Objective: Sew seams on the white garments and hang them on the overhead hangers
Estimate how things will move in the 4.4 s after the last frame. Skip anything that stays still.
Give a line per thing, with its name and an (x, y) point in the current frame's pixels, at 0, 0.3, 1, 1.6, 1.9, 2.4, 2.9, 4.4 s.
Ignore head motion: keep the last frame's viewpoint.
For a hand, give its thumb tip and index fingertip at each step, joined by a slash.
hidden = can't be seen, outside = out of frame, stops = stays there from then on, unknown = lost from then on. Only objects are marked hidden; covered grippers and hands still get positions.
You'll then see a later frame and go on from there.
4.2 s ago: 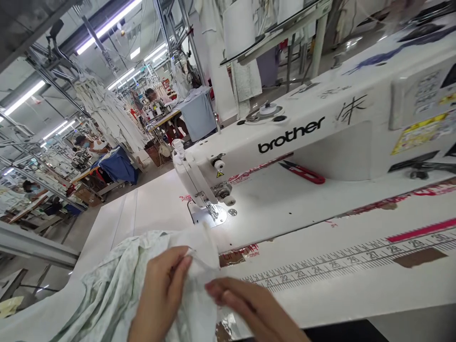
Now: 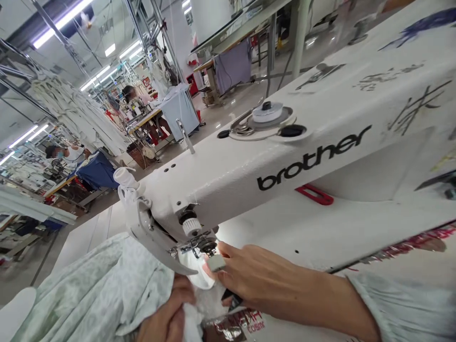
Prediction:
white and pale green patterned garment: (118, 290) (125, 304) (117, 303) (120, 298) (120, 294) (123, 292) (122, 295) (114, 301)
black thread snips: (231, 298) (229, 300) (221, 282) (229, 287) (228, 285) (226, 284) (231, 295) (225, 286)
right hand: (226, 273)/(214, 273) (227, 273)/(220, 278) (229, 264)/(221, 270) (232, 269)/(222, 271) (222, 269)/(223, 272) (227, 267)/(220, 270) (229, 266)/(216, 274) (240, 266)/(212, 265)

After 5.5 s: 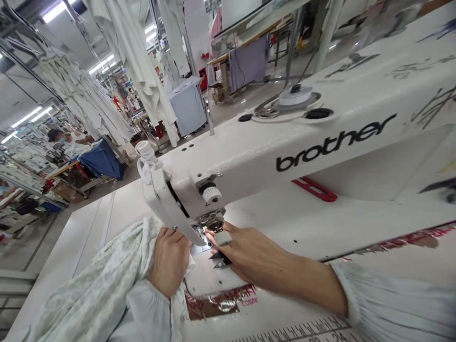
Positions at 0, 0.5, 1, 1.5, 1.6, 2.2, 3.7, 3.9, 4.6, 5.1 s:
white and pale green patterned garment: (114, 280) (108, 287) (78, 331) outside outside outside outside outside outside (134, 311)
black thread snips: (221, 258) (225, 262) outside outside outside outside hidden outside (251, 340) (281, 337)
left hand: (188, 240)/(193, 247) (180, 236)/(185, 238) (132, 259)/(138, 246) outside/(177, 334) outside (156, 330)/(165, 313) unknown
right hand: (237, 250)/(225, 255) (241, 251)/(213, 248) (206, 339)/outside outside outside outside/(176, 338) outside outside (211, 336)/(212, 324) (240, 320)/(223, 302)

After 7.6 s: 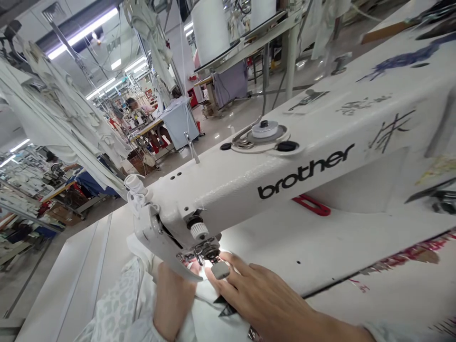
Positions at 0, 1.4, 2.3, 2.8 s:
white and pale green patterned garment: (142, 306) (141, 307) (140, 324) (141, 321)
black thread snips: (226, 306) (224, 300) (239, 311) (228, 293)
left hand: (194, 263)/(195, 274) (189, 262)/(190, 274) (202, 293)/(212, 288) (197, 280)/(211, 280)
right hand: (246, 313)/(208, 269) (248, 298)/(210, 269) (238, 279)/(219, 286) (236, 271)/(223, 280)

